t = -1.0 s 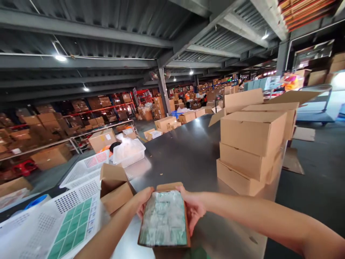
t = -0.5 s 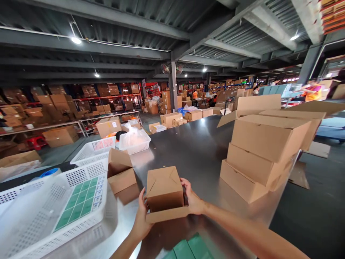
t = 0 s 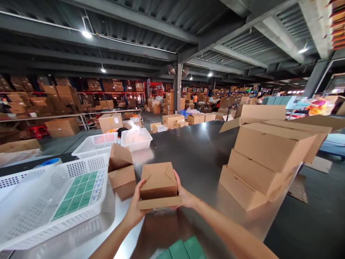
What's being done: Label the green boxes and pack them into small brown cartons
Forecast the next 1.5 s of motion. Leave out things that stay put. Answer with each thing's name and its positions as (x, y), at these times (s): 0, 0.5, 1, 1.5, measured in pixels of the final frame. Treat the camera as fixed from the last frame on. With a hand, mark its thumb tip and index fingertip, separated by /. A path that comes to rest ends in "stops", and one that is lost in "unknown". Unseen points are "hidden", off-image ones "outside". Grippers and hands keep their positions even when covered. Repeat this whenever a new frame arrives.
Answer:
small brown carton: (158, 185) (153, 170) (173, 165) (188, 162)
left hand: (155, 205)/(144, 179) (148, 187)/(135, 164) (142, 164)/(130, 149) (130, 206)/(127, 201)
right hand: (171, 211)/(175, 170) (171, 202)/(172, 157) unknown

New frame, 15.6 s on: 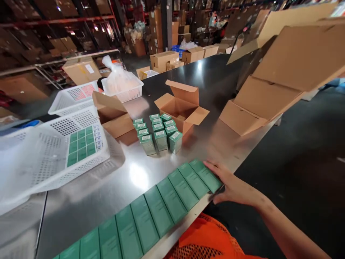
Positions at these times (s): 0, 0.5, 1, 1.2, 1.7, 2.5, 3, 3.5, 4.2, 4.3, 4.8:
row of green boxes: (144, 223) (147, 218) (181, 197) (181, 194) stops
green box: (147, 145) (147, 145) (147, 145) (147, 145) (147, 145) (125, 168) (74, 214) (96, 208) (97, 207) (97, 209) (91, 211)
green box: (143, 135) (143, 135) (143, 135) (143, 135) (136, 143) (117, 162) (74, 206) (91, 198) (111, 190) (113, 195) (114, 198)
green box: (141, 128) (141, 128) (141, 128) (141, 128) (133, 135) (113, 154) (75, 195) (94, 187) (116, 179) (117, 181) (129, 183)
right hand: (213, 205)/(201, 164) (209, 189)/(198, 163) (231, 163)/(224, 137) (185, 158)/(174, 127) (150, 149)/(131, 130) (134, 163)/(123, 153) (79, 199)/(87, 197) unknown

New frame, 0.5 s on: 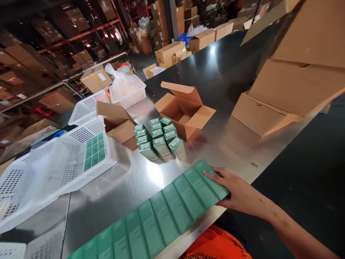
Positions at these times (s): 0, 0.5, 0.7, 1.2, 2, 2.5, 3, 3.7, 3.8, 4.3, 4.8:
row of green boxes: (151, 227) (185, 207) (185, 204) stops
green box: (147, 152) (147, 152) (147, 152) (147, 152) (123, 179) (79, 223) (102, 214) (100, 216) (100, 218) (94, 220) (98, 224)
green box: (143, 142) (143, 142) (143, 142) (134, 152) (115, 174) (77, 216) (92, 209) (111, 201) (113, 206) (113, 209) (113, 209)
green box: (141, 134) (141, 134) (141, 134) (132, 143) (110, 166) (78, 206) (94, 199) (113, 191) (115, 192) (128, 194) (120, 202)
green box: (157, 134) (157, 134) (157, 134) (157, 134) (157, 134) (157, 134) (157, 134) (157, 134) (157, 134) (157, 134) (149, 142)
right hand: (216, 202)/(203, 172) (246, 171)/(235, 139) (182, 170)/(168, 136) (149, 158)/(133, 137) (131, 174)/(122, 163) (81, 211)/(90, 206) unknown

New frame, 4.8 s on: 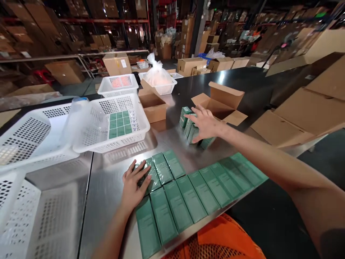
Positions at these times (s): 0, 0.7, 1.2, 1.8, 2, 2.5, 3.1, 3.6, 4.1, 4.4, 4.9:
green box: (194, 134) (190, 136) (193, 155) (174, 164) (174, 162) (175, 158) stops
green box: (189, 129) (189, 132) (192, 152) (182, 162) (172, 170) stops
green box: hidden (193, 127) (203, 147) (198, 153) (196, 153) (195, 158) (194, 157) (196, 160) (193, 164) stops
green box: hidden (191, 125) (204, 143) (200, 147) (206, 148) (204, 154) (203, 154) (204, 153) (202, 157) stops
green box: (206, 142) (206, 142) (206, 142) (206, 142) (206, 142) (206, 142) (206, 142) (206, 142) (206, 142) (206, 142) (223, 148)
left hand: (149, 175)/(150, 168) (161, 152)/(159, 146) (187, 150)/(181, 140) (184, 151)/(181, 142) (192, 148)/(189, 140) (194, 140)/(188, 143) (191, 154)/(186, 147) (193, 149)/(187, 146) stops
right hand: (192, 143)/(184, 117) (194, 132)/(190, 130) (203, 147)/(203, 146) (205, 148)/(200, 145) (211, 146)/(206, 143) (209, 157)/(207, 157) (207, 165)/(199, 153) (210, 164)/(201, 152) (215, 149)/(200, 132) (220, 139)/(199, 129) (231, 153)/(219, 144)

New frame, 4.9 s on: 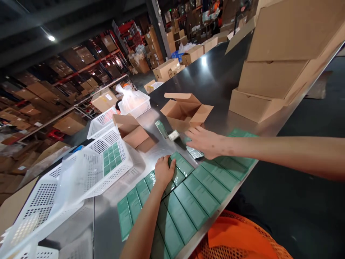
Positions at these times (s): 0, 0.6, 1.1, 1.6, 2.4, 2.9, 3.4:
green box: (177, 140) (177, 140) (189, 137) (193, 145) (191, 151) (191, 155) (191, 156)
green box: (195, 150) (202, 133) (212, 130) (213, 132) (224, 132) (224, 132) (211, 140)
green box: (193, 145) (195, 131) (199, 129) (198, 130) (205, 128) (204, 139) (202, 141)
green box: hidden (195, 126) (200, 124) (200, 125) (207, 122) (210, 125) (208, 135)
left hand: (173, 159)/(171, 156) (178, 149)/(174, 142) (193, 137)/(180, 127) (184, 133)/(183, 138) (186, 136)/(183, 131) (187, 139)/(185, 142) (189, 134)/(187, 134)
right hand: (205, 151)/(192, 147) (195, 127)/(195, 131) (200, 127)/(205, 135) (199, 126)/(202, 131) (204, 122)/(208, 125) (209, 125)/(209, 126) (208, 141)/(201, 130)

